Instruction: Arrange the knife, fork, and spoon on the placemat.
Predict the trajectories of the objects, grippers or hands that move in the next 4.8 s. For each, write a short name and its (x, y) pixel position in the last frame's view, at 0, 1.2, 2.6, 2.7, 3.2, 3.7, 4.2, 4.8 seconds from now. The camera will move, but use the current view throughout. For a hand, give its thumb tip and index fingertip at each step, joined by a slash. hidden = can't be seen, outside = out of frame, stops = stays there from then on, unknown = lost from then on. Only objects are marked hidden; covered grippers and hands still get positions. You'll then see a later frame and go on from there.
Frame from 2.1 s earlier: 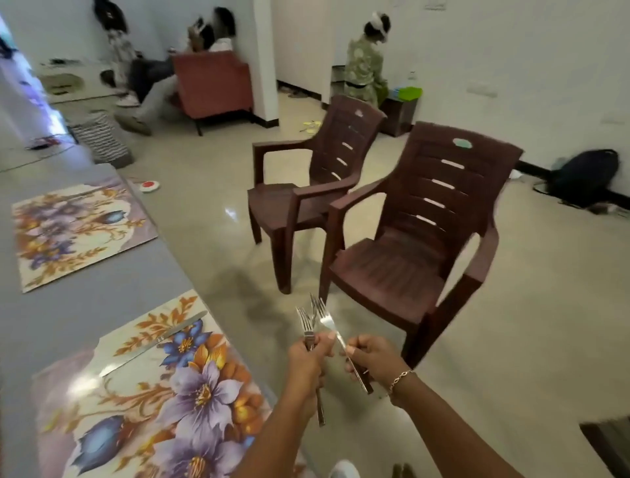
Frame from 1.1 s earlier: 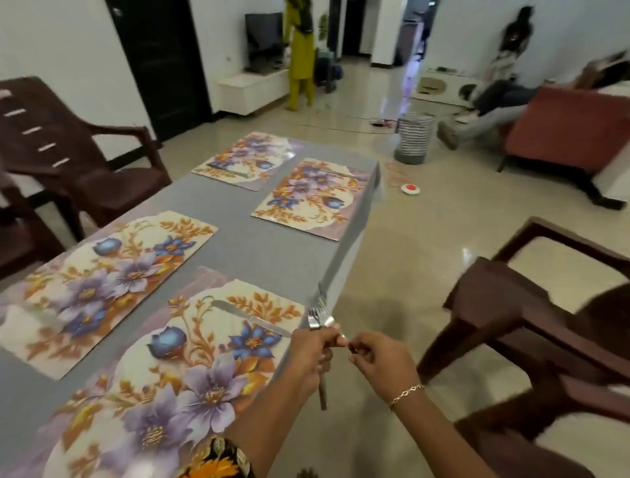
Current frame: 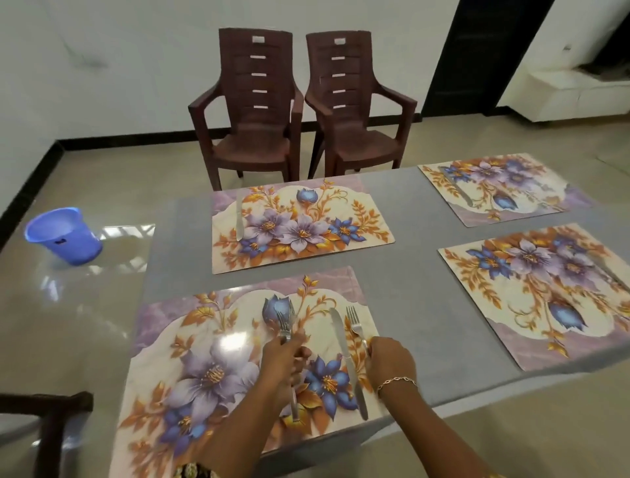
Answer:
steel fork: (360, 333) (379, 336) stops
steel fork: hidden hidden outside outside outside (627, 271) outside outside
bunch of steel forks: (288, 355) (370, 344) (566, 276) (564, 272) (581, 271) (591, 278) outside outside
left hand: (302, 330)/(304, 343) (383, 330)/(393, 329) (570, 262)/(586, 262) (568, 260)/(584, 261) (584, 256)/(596, 257) (593, 261)/(601, 266) outside outside
right hand: (363, 344)/(366, 343) (399, 339)/(402, 343) outside outside outside outside outside outside

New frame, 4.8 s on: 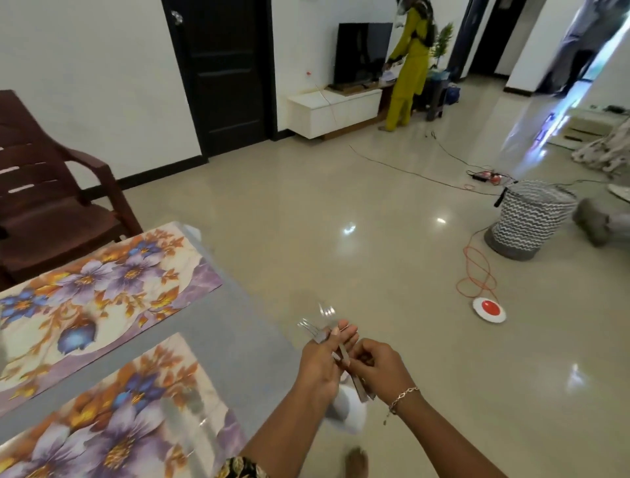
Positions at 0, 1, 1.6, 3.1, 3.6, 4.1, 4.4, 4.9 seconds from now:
steel fork: (204, 422) (204, 422) hidden outside outside outside outside outside
bunch of steel forks: (337, 351) (311, 242) (217, 439) outside outside hidden hidden hidden
left hand: (339, 331)/(349, 326) (299, 231)/(301, 224) (186, 438)/(197, 420) outside outside unknown
right hand: (339, 361)/(352, 366) (316, 242)/(322, 239) (229, 391)/(246, 390) outside outside outside unknown

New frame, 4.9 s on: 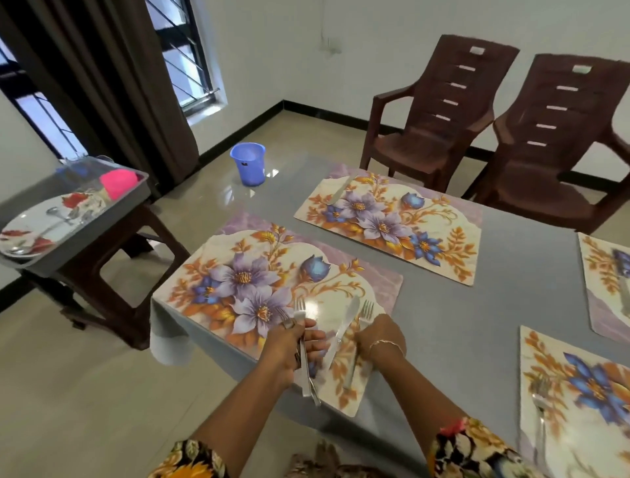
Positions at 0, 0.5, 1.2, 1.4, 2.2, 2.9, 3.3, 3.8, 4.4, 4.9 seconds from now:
steel fork: (358, 340) (311, 303) (198, 260) (193, 260) (194, 238) hidden hidden hidden hidden hidden
bunch of steel forks: (302, 350) (249, 307) (150, 256) (151, 257) (175, 264) outside hidden hidden hidden hidden
left hand: (302, 323)/(314, 328) (252, 283)/(260, 283) (158, 240)/(164, 239) (160, 241)/(164, 241) (185, 253)/(190, 249) outside outside outside unknown
right hand: (354, 327)/(366, 326) (308, 303)/(317, 306) (205, 262)/(202, 256) (204, 264)/(197, 258) (206, 258)/(205, 255) outside outside unknown

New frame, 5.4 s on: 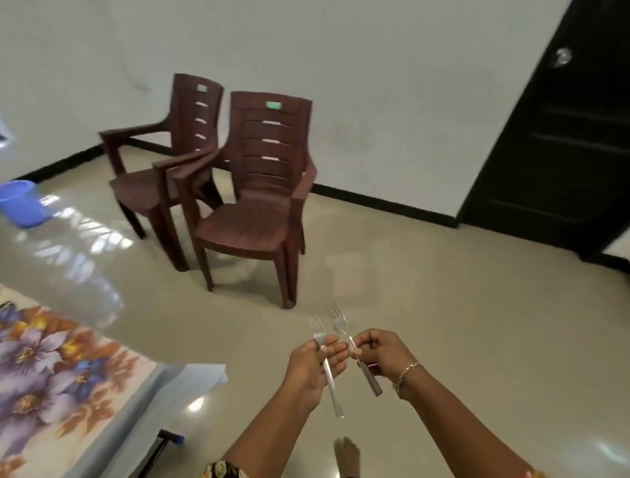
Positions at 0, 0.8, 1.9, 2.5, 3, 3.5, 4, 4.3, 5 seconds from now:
steel fork: (355, 351) (137, 269) (75, 417) (77, 404) (77, 404) hidden hidden hidden hidden
steel fork: (326, 366) (99, 287) (43, 469) (33, 443) outside outside outside outside outside
left hand: (332, 352)/(340, 343) (102, 291)/(97, 281) outside outside outside outside outside outside outside
right hand: (352, 356)/(353, 350) (150, 277)/(140, 273) (90, 410)/(79, 417) (80, 418)/(75, 409) (19, 302)/(19, 291) outside outside outside outside

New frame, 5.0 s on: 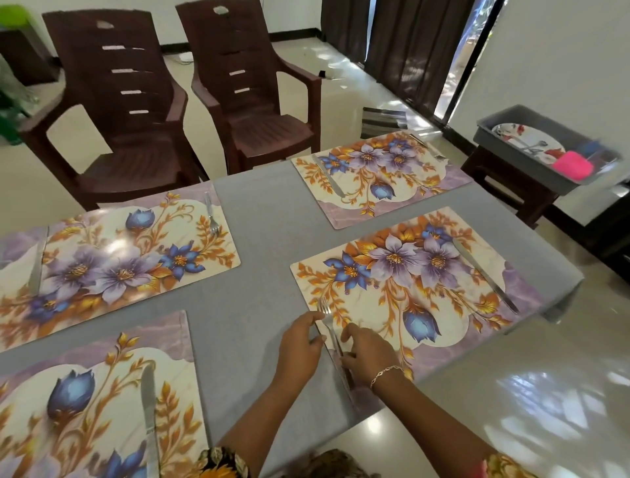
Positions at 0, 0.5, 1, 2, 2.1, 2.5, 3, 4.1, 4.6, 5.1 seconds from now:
steel fork: (335, 340) (349, 344) stops
bunch of steel spoons: (527, 144) (527, 144) (527, 144) (527, 144) (527, 144) (527, 144) (527, 144) (540, 144) (520, 146) (514, 131)
left hand: (322, 332)/(322, 313) (347, 321)/(353, 306) (539, 316)/(537, 309) outside outside/(624, 159) (593, 141)/(587, 139) (537, 125)/(538, 125) (536, 144)/(531, 146) (516, 147)/(514, 146) (513, 134)/(507, 133)
right hand: (339, 350)/(342, 334) (363, 343)/(361, 325) (552, 357)/(552, 340) outside outside (628, 143)/(624, 141) (569, 129)/(573, 121) (566, 135)/(564, 137) (557, 132)/(558, 130) (565, 128)/(568, 119)

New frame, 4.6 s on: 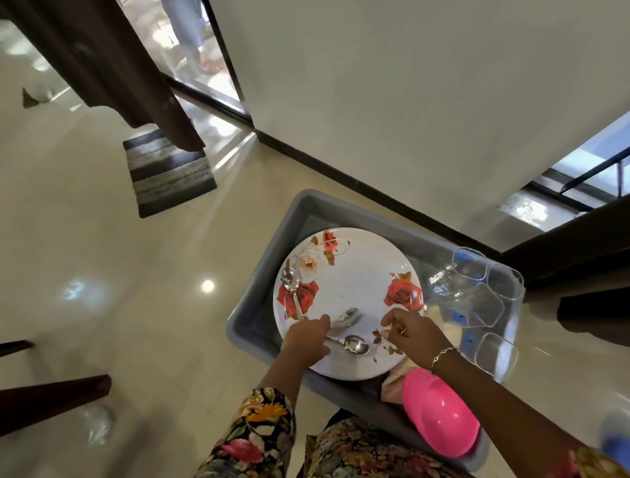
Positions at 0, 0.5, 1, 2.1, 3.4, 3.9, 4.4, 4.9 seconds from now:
bunch of steel spoons: (333, 325) (307, 301) (306, 294) outside hidden hidden hidden hidden
left hand: (327, 343)/(324, 323) (308, 317)/(300, 303) (309, 305)/(305, 312) outside unknown
right hand: (382, 331)/(383, 327) (393, 323)/(389, 321) (405, 333)/(403, 331) outside unknown

